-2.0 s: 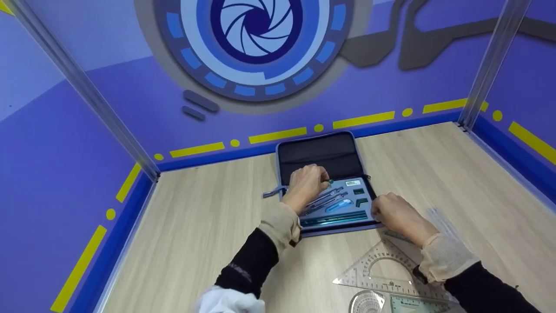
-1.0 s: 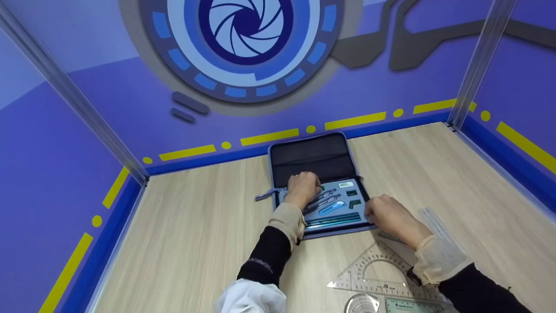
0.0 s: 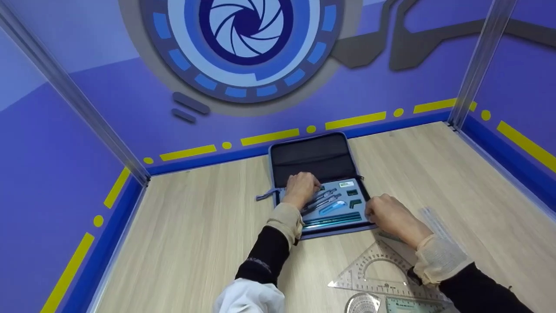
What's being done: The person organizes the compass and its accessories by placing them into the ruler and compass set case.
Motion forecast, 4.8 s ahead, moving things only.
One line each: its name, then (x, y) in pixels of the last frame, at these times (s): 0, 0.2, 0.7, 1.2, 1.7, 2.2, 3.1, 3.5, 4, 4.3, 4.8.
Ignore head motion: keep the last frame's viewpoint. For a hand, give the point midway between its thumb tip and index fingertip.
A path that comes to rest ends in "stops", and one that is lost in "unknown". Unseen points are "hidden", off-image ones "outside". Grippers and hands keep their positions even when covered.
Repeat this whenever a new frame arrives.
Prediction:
left hand: (323, 189) (318, 185) (286, 179) (272, 175) (270, 173) (270, 166) (271, 151) stops
right hand: (372, 219) (371, 219) (371, 219) (371, 219) (371, 219) (372, 219) (371, 219) (406, 221) (402, 261) (385, 254) (374, 254)

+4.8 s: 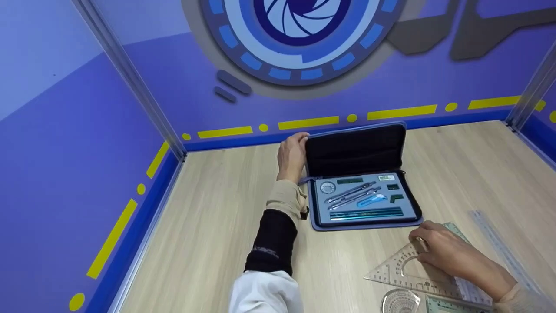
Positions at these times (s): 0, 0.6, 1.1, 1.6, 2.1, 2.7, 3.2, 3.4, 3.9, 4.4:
large clear set square: (419, 269) (418, 269) (420, 267) (424, 259) (416, 200) (364, 137) (361, 137) (352, 141) (345, 148) (348, 156)
right hand: (415, 252) (416, 252) (418, 251) (419, 238) (417, 184) (381, 130) (375, 130) (366, 134) (353, 140) (355, 147)

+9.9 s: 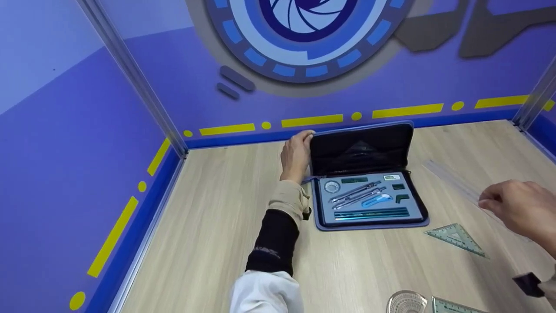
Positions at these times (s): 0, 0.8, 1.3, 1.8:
clear straight ruler: (483, 200) (441, 170) (397, 148) hidden
right hand: (486, 208) (448, 179) (402, 151) unknown

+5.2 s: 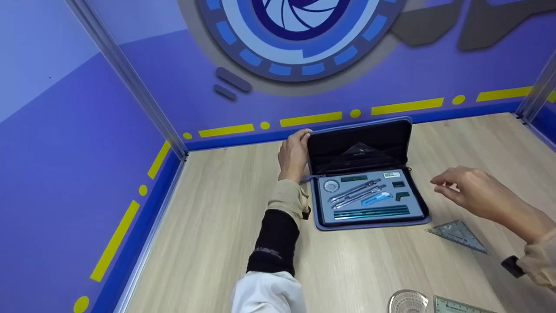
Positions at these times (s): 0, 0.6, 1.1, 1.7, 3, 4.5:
right hand: (436, 190) (450, 229) (450, 253) (430, 288) (400, 308) (402, 294)

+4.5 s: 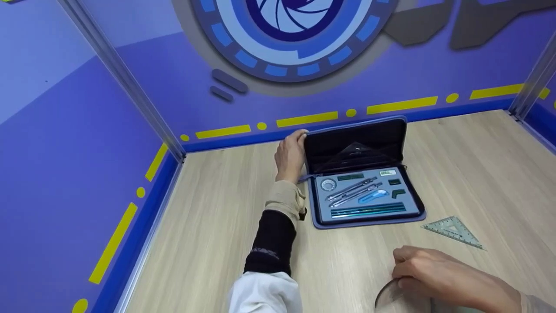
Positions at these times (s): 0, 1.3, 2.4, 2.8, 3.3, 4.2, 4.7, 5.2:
clear semicircular protractor: (401, 296) (378, 176) (375, 134) (375, 143) hidden hidden hidden hidden
right hand: (399, 290) (388, 172) (384, 131) (388, 137) (390, 143) (417, 174) (438, 209) (451, 225)

